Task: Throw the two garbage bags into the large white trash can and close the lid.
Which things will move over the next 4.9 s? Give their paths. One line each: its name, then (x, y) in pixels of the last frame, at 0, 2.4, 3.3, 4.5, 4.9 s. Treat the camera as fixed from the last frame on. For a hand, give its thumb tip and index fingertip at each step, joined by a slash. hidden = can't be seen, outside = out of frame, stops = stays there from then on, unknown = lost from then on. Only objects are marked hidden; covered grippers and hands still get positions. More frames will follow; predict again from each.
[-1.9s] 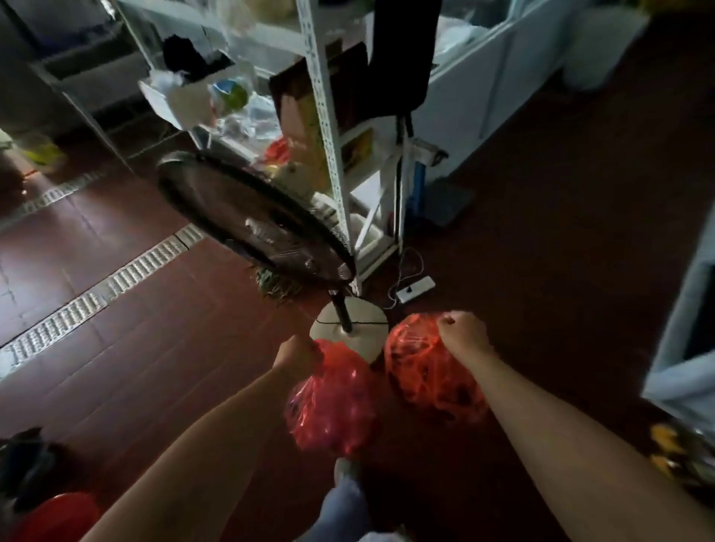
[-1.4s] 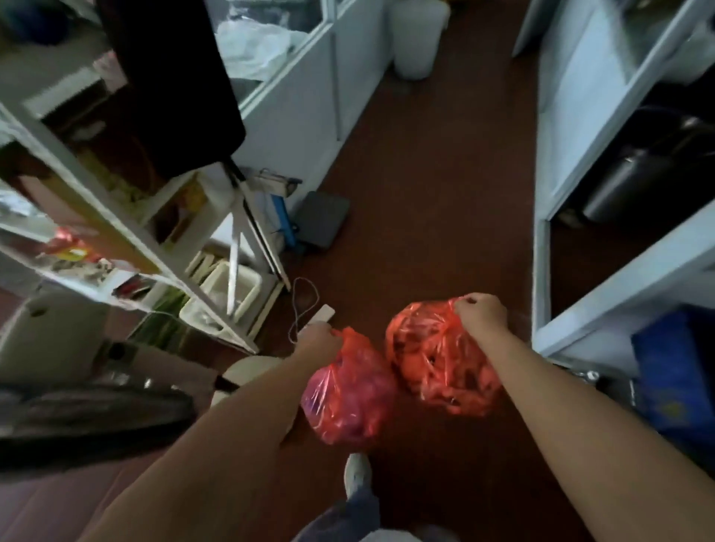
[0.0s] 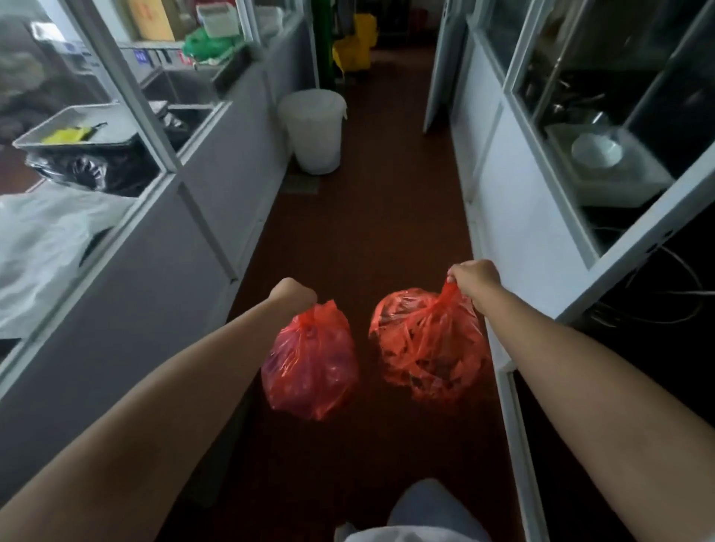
orange-red garbage bag with dark scraps: (430, 342) (411, 57) (395, 50) (365, 104) (364, 123)
pinkish-red garbage bag: (312, 362) (377, 71) (381, 51) (359, 105) (358, 128)
left hand: (309, 297)/(310, 298) (371, 58)/(369, 64) (369, 44)/(371, 45) (357, 105)/(359, 104) (360, 129)/(361, 127)
right hand: (453, 276)/(447, 281) (414, 32)/(412, 36) (390, 26)/(391, 33) (367, 93)/(369, 94) (367, 115)/(368, 114)

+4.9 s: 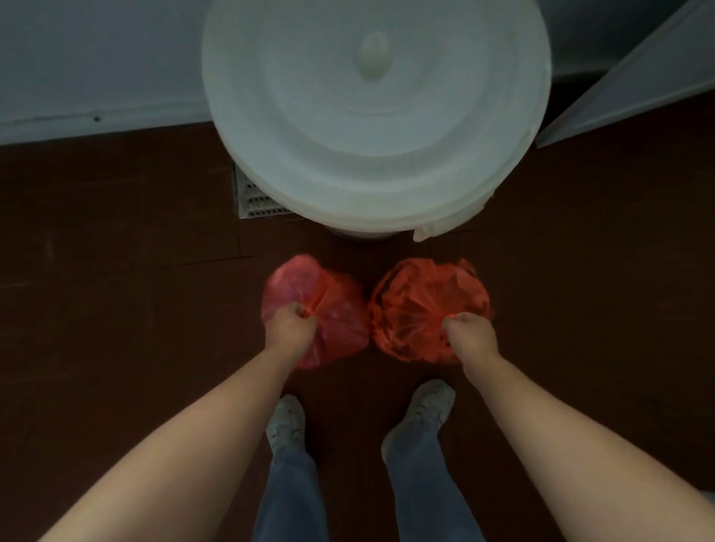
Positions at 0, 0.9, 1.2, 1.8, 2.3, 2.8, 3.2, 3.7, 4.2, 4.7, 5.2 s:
orange-red garbage bag with dark scraps: (428, 310) (436, 299) (436, 299) (436, 299) (436, 299) (436, 299) (436, 299) (436, 299) (436, 299) (438, 294) (470, 281)
round white trash can lid: (375, 61) (375, 61) (375, 61) (375, 61) (375, 61) (376, 75) (359, 78) (298, 139) (238, 176) (253, 174) (265, 185)
left hand: (312, 320)/(311, 325) (330, 322)/(324, 311) (317, 292)/(311, 279) (348, 81)/(326, 75) (368, 73)/(344, 61) (395, 56)/(370, 31) (378, 59)/(358, 38) (329, 114)/(303, 93) (266, 169)/(230, 155) (276, 163)/(236, 151) (290, 170)/(259, 151)
right hand: (446, 326)/(442, 333) (455, 322)/(455, 308) (482, 294)/(482, 280) (539, 110)/(526, 102) (477, 126)/(471, 114) (464, 107)/(456, 101) (501, 108)/(492, 99) (547, 186)/(534, 180) (479, 268)/(479, 268) (464, 270)/(461, 274) (507, 272)/(501, 283)

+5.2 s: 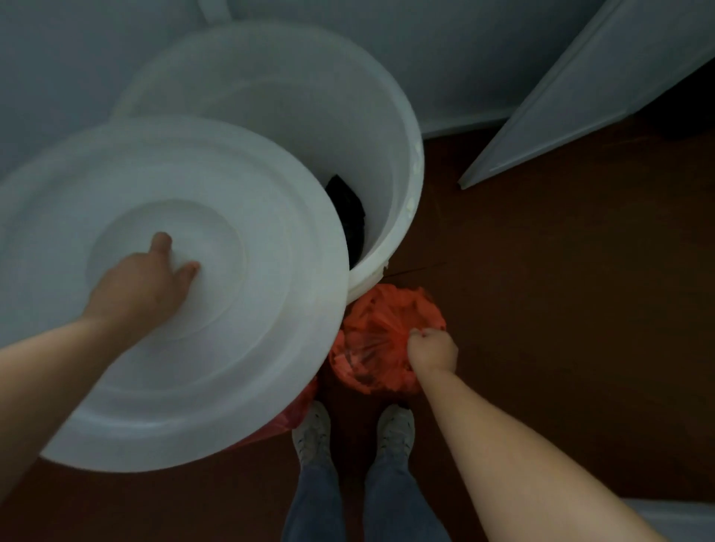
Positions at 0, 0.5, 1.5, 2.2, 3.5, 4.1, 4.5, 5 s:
orange-red garbage bag with dark scraps: (387, 339) (504, 267) outside (258, 206) (272, 216) stops
pinkish-red garbage bag: (288, 416) (288, 416) (288, 416) (288, 416) (288, 416) (288, 416) (288, 416) (241, 381)
round white trash can lid: (165, 279) (102, 217) outside outside outside outside outside outside
left hand: (188, 265)/(157, 249) (149, 186)/(110, 154) outside outside outside outside outside outside
right hand: (416, 330)/(414, 339) (579, 221)/(554, 238) unknown

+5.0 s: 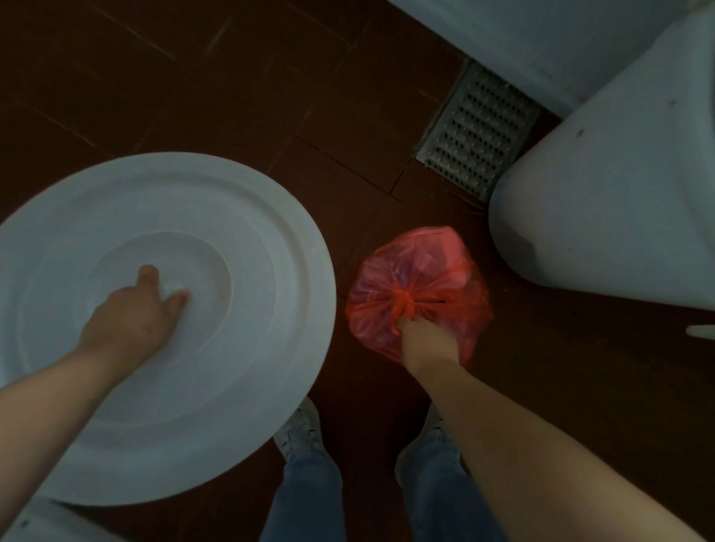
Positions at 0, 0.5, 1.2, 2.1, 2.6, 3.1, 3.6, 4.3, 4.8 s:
pinkish-red garbage bag: (418, 297) (421, 302) (462, 211) hidden outside outside outside hidden hidden
round white trash can lid: (154, 313) (125, 323) outside hidden outside outside outside outside outside
left hand: (179, 292)/(145, 284) (150, 301)/(114, 284) outside unknown
right hand: (411, 335)/(398, 324) (417, 309)/(423, 318) (687, 108)/(653, 128) unknown

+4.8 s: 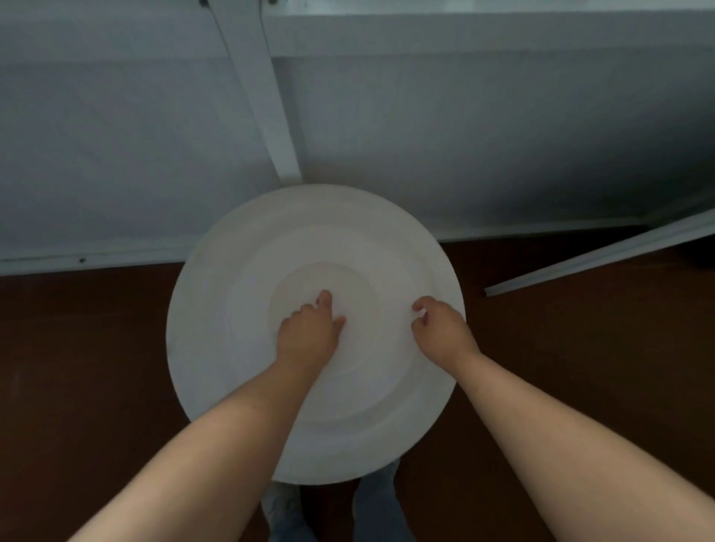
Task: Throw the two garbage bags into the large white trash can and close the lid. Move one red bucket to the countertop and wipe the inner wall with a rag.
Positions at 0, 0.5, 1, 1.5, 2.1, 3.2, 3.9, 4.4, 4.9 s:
left hand: (340, 314)/(321, 292) (331, 314)/(311, 294) (318, 311)/(295, 289) (212, 345)/(196, 302) unknown
right hand: (421, 317)/(414, 306) (410, 318)/(405, 307) (404, 316)/(404, 300) (377, 371)/(382, 342) unknown

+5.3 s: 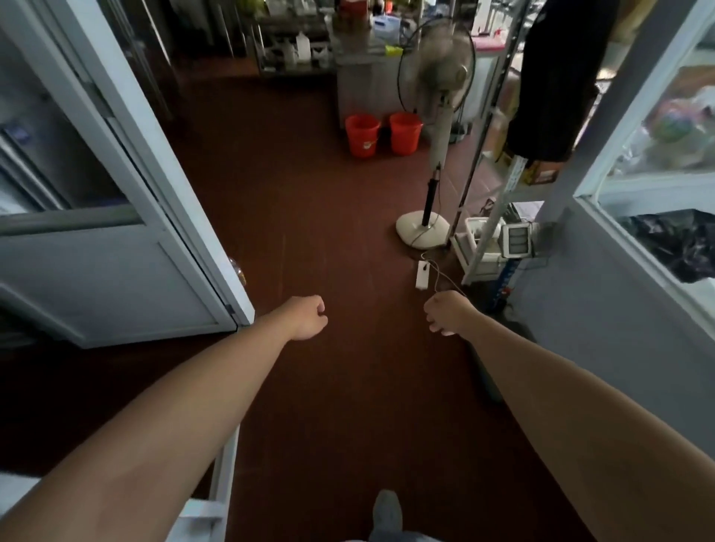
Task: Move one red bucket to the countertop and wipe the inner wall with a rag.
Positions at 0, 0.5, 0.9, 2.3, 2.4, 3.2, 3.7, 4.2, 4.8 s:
left hand: (326, 316)/(322, 312) (291, 207)/(288, 208) (289, 149)/(287, 152) (302, 59)/(301, 62) (306, 55)/(305, 58) (316, 39)/(316, 41) (338, 34)/(337, 37) (354, 39)/(354, 42) (355, 77)/(354, 85)
right hand: (431, 308)/(427, 311) (370, 196)/(370, 201) (350, 147)/(351, 154) (345, 58)/(347, 61) (348, 53)/(348, 54) (352, 40)/(352, 43) (367, 40)/(365, 43) (377, 48)/(375, 50) (380, 83)/(377, 90)

